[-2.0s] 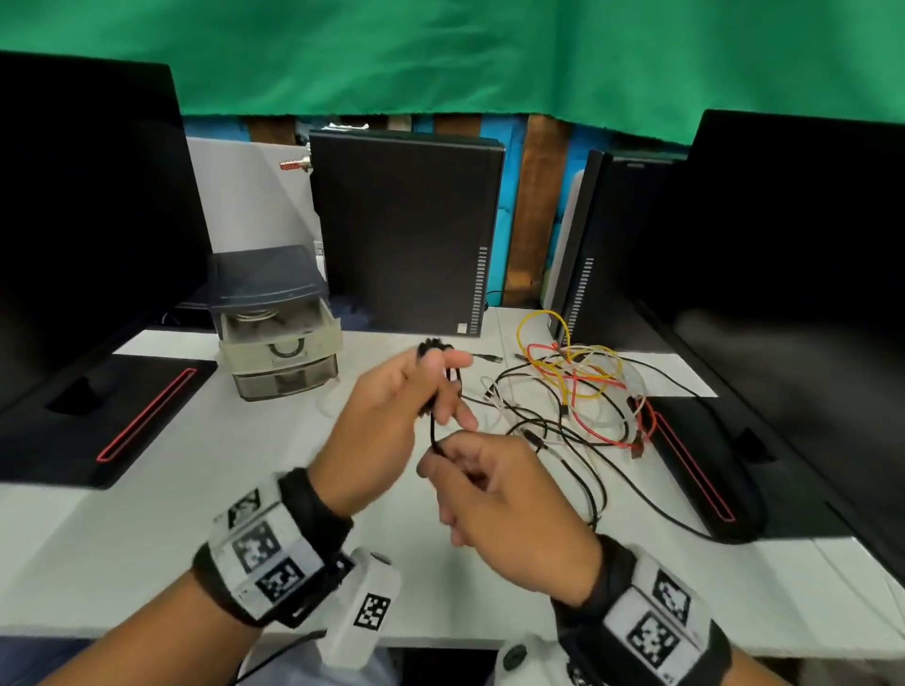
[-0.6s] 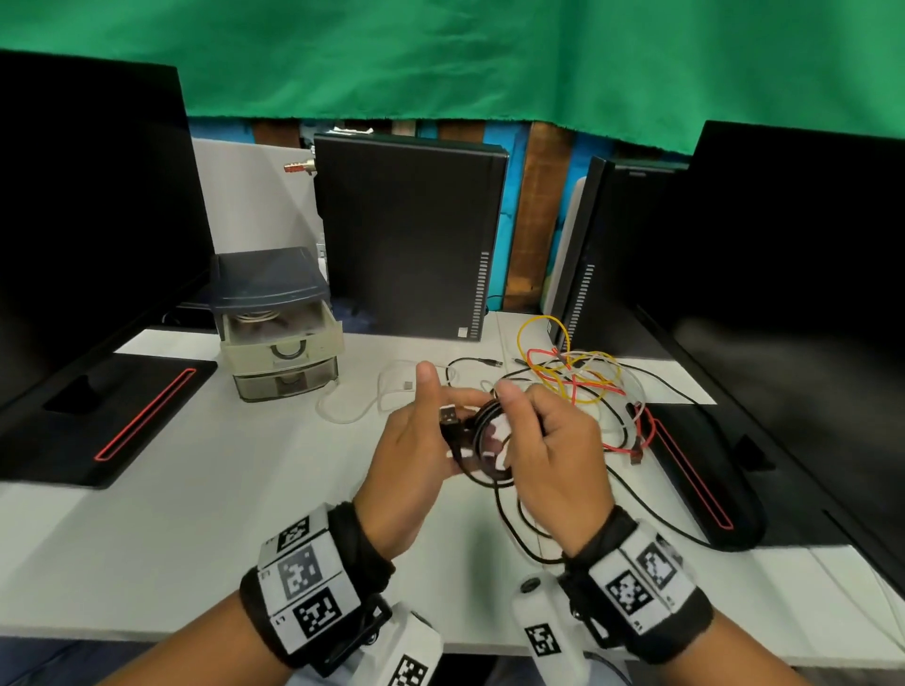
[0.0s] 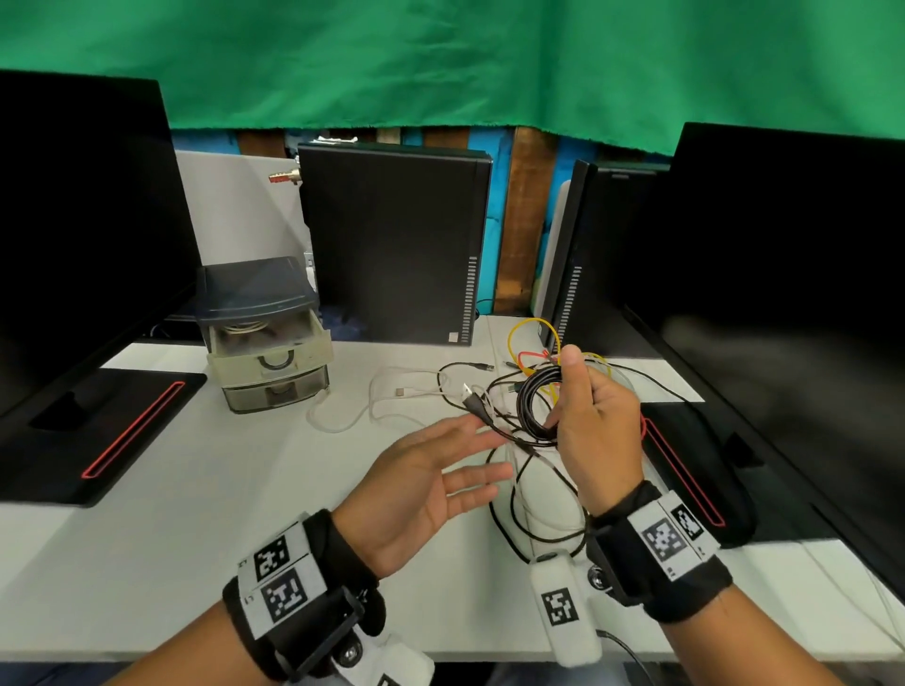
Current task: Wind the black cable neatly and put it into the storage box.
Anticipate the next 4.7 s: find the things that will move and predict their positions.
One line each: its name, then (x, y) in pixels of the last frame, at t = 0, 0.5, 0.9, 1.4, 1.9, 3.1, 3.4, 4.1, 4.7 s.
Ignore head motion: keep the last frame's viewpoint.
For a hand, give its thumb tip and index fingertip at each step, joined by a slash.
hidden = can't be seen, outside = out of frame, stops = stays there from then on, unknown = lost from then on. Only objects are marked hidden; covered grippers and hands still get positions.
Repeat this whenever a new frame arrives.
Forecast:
black USB cable: (536, 403) (501, 430) (492, 441) (468, 458) (461, 430) (433, 457) (444, 483) (442, 483) (419, 481)
left hand: (475, 426)/(492, 420) (473, 443)/(486, 432) (486, 449)/(500, 435) (474, 434)/(481, 433) (434, 398)/(457, 384) (438, 448)/(451, 421) (448, 424)/(480, 433) (445, 469)/(471, 415) (424, 467)/(415, 455)
right hand: (575, 347)/(561, 410) (546, 371)/(520, 435) (516, 372)/(485, 435) (479, 404)/(479, 452) (451, 432)/(454, 407) (453, 434)/(454, 429) (453, 445)/(448, 434) (453, 453)/(445, 443) (446, 450)/(442, 445)

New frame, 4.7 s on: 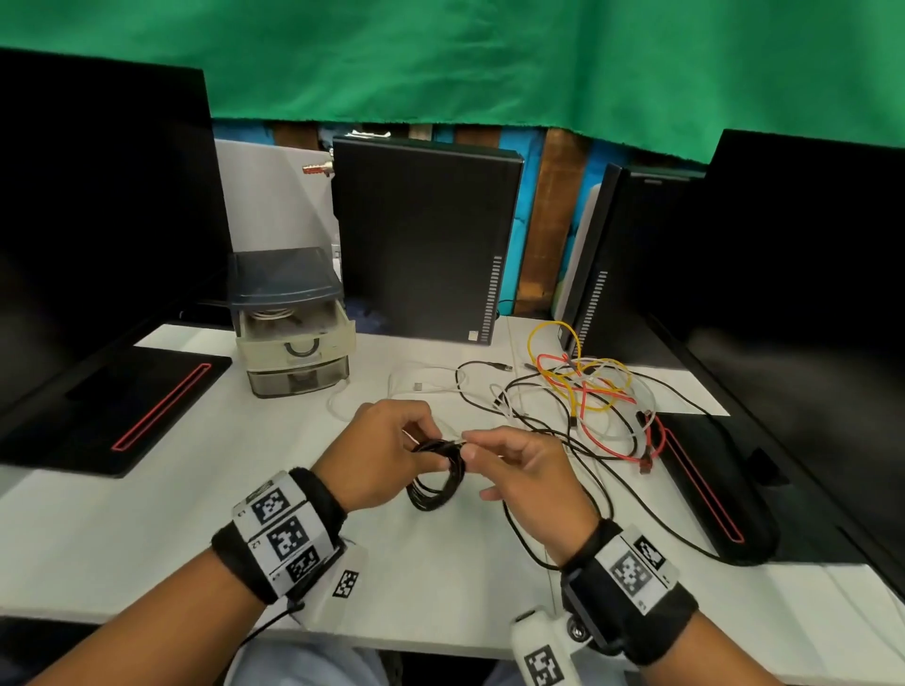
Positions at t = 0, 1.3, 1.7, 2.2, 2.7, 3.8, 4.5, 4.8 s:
black USB cable: (436, 474) (437, 460) (439, 446) (468, 463) (435, 404) (452, 406) (447, 417) (487, 460)
left hand: (441, 460)/(433, 448) (432, 445)/(435, 442) (442, 422)/(452, 404) (443, 361)/(489, 428) (427, 367)/(431, 363) (435, 357)/(475, 364) (457, 376)/(464, 382) (499, 435)/(487, 424)
right hand: (464, 445)/(461, 439) (441, 451)/(451, 401) (459, 449)/(442, 401) (453, 448)/(448, 408) (462, 442)/(454, 434) (499, 405)/(488, 406) (468, 419)/(447, 417) (472, 472)/(485, 443)

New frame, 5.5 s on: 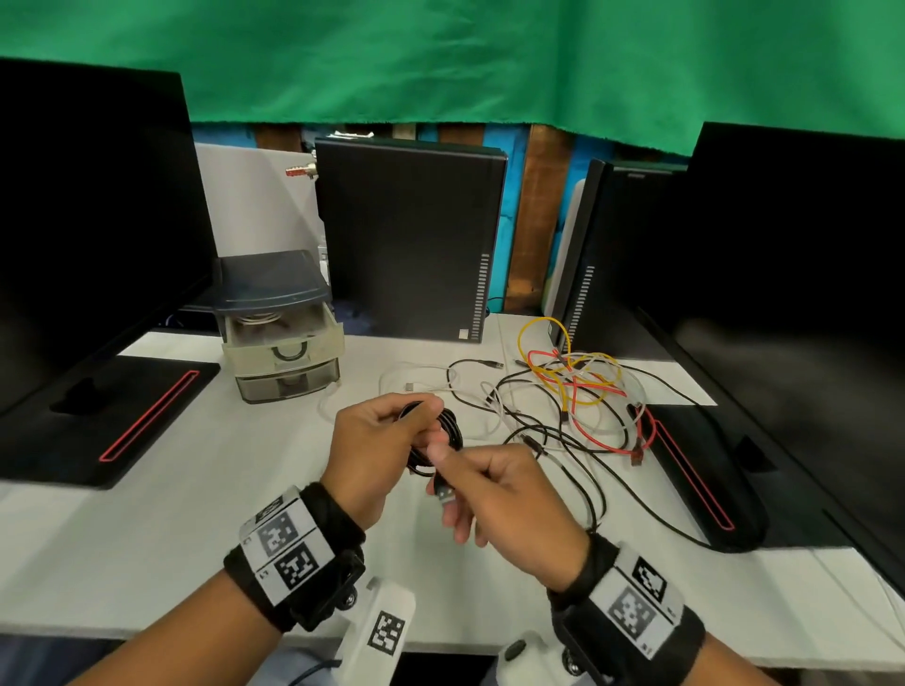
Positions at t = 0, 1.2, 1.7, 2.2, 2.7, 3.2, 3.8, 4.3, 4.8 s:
black USB cable: (433, 438) (397, 476) (341, 452) stops
long thick black cable: (587, 478) (540, 491) (549, 492) (537, 500) (471, 416) (452, 434) (413, 449) (463, 438) (417, 421)
left hand: (438, 405)/(441, 406) (404, 462)/(412, 450) (385, 410)/(378, 372) (503, 446)/(507, 465) (421, 352)/(426, 378) (410, 390)/(416, 428) (417, 364)/(432, 416) (464, 401)/(503, 452) (416, 377)/(447, 416)
right hand: (435, 443)/(433, 499) (538, 441)/(539, 440) (585, 456)/(588, 457) (529, 453)/(521, 454) (486, 442)/(470, 441) (480, 438)/(463, 443) (418, 519)/(399, 515) (503, 419)/(469, 407) (455, 487)/(445, 487)

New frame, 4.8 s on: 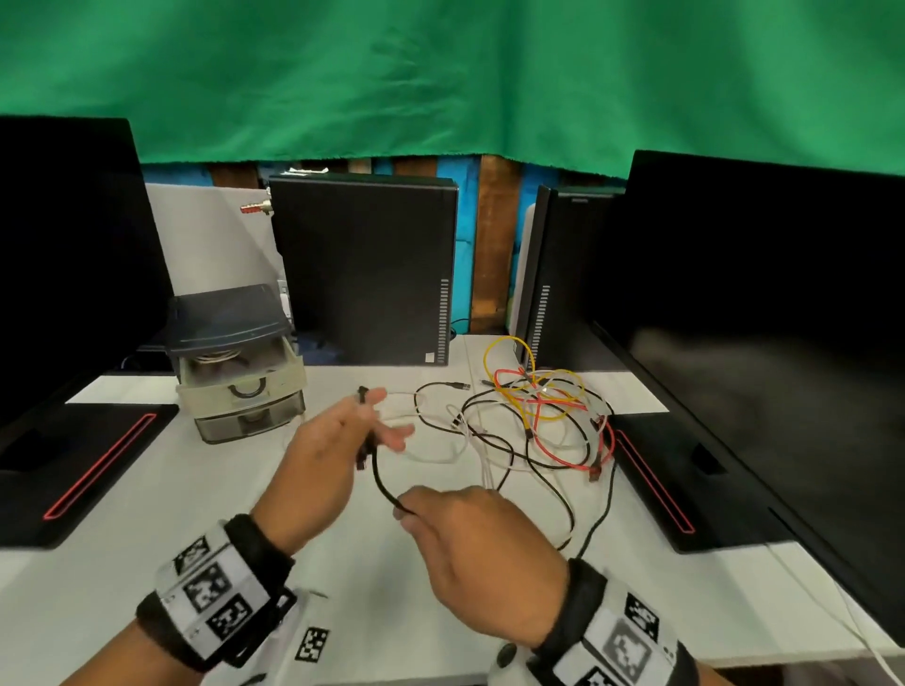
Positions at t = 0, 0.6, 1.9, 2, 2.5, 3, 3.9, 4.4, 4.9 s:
long thick black cable: (373, 453) (397, 436) (415, 460) (441, 485) (389, 411) (455, 328) (440, 379) (448, 479) (375, 398)
left hand: (371, 408)/(405, 444) (378, 387)/(435, 420) (416, 450)/(421, 506) (438, 477)/(443, 552) (351, 374)/(413, 367) (454, 353)/(458, 329) (425, 411)/(404, 433) (450, 459)/(464, 507) (329, 350)/(387, 359)
right hand: (412, 516)/(404, 517) (480, 413)/(463, 417) (465, 472)/(465, 481) (477, 451)/(473, 456) (419, 490)/(398, 481) (522, 365)/(531, 381) (556, 122)/(559, 115) (541, 188)/(516, 161) (452, 399)/(433, 404)

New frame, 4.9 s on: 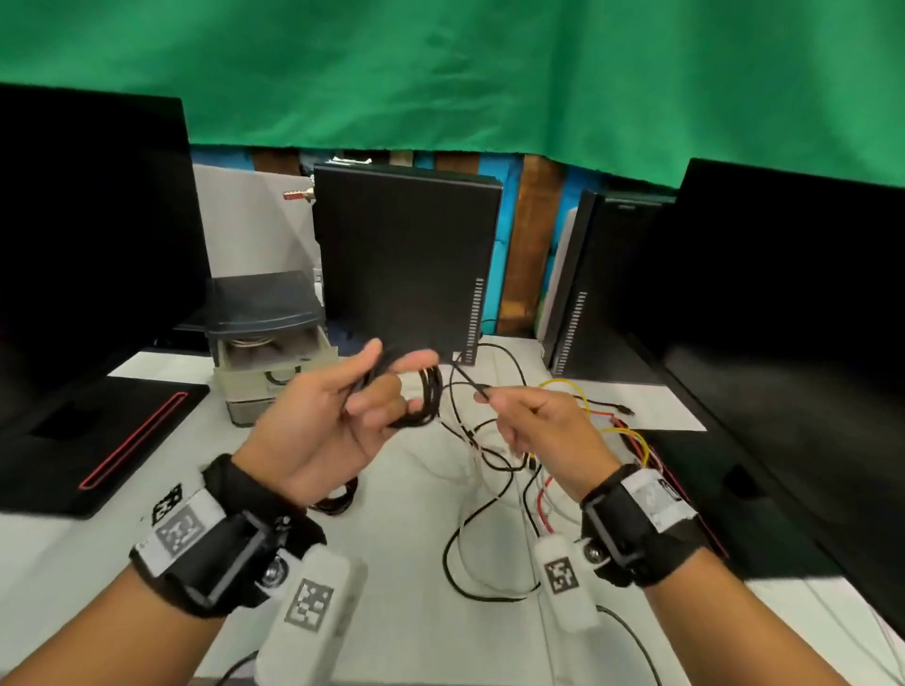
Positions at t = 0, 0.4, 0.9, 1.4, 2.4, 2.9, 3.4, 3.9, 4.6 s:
long thick black cable: (417, 396) (390, 384) (392, 369) (384, 371) (433, 429) (405, 396) (447, 469) (395, 412) (408, 387)
left hand: (378, 344)/(436, 357) (383, 356)/(424, 394) (354, 325)/(426, 338) (375, 340)/(412, 390) (402, 366)/(470, 405) (415, 371)/(428, 429) (439, 444)/(467, 489) (400, 381)/(424, 425) (377, 345)/(440, 359)
right hand: (492, 402)/(472, 406) (438, 474)/(444, 496) (451, 380)/(431, 379) (429, 490)/(430, 506) (525, 407)/(498, 385) (429, 525)/(406, 528) (505, 438)/(484, 435) (398, 547)/(385, 556) (465, 467)/(444, 474)

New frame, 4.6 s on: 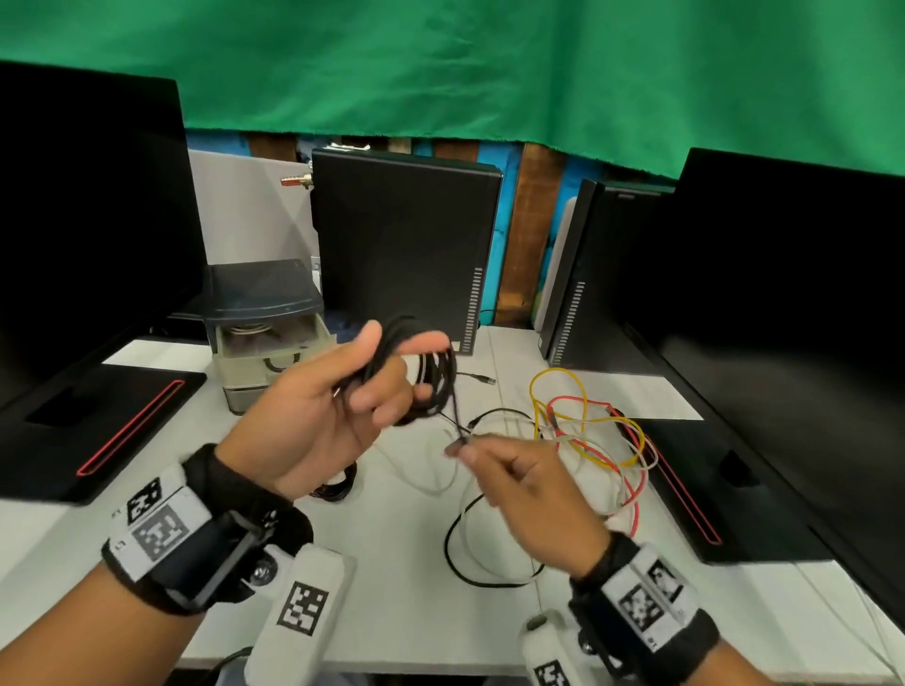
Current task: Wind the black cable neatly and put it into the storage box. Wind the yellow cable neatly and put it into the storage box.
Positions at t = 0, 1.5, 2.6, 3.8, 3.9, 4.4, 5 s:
black USB cable: (335, 484) (335, 484) (335, 484) hidden hidden (300, 474) hidden
long thick black cable: (410, 372) (499, 484) (522, 490) (406, 475) (409, 474) (360, 502) (324, 505)
white USB cable: (424, 467) (424, 467) (424, 467) (424, 467) (424, 467) (424, 467) (373, 404)
left hand: (380, 328)/(443, 343) (445, 405)/(493, 438) (490, 487)/(516, 469) (407, 451)/(412, 449) (381, 441)/(385, 442) (302, 495)/(286, 483) (340, 431)/(337, 436)
right hand: (466, 451)/(445, 459) (538, 395)/(521, 444) (592, 377)/(514, 413) (425, 442)/(422, 448) (431, 442)/(427, 449) (382, 470)/(385, 479) (404, 414)/(415, 410)

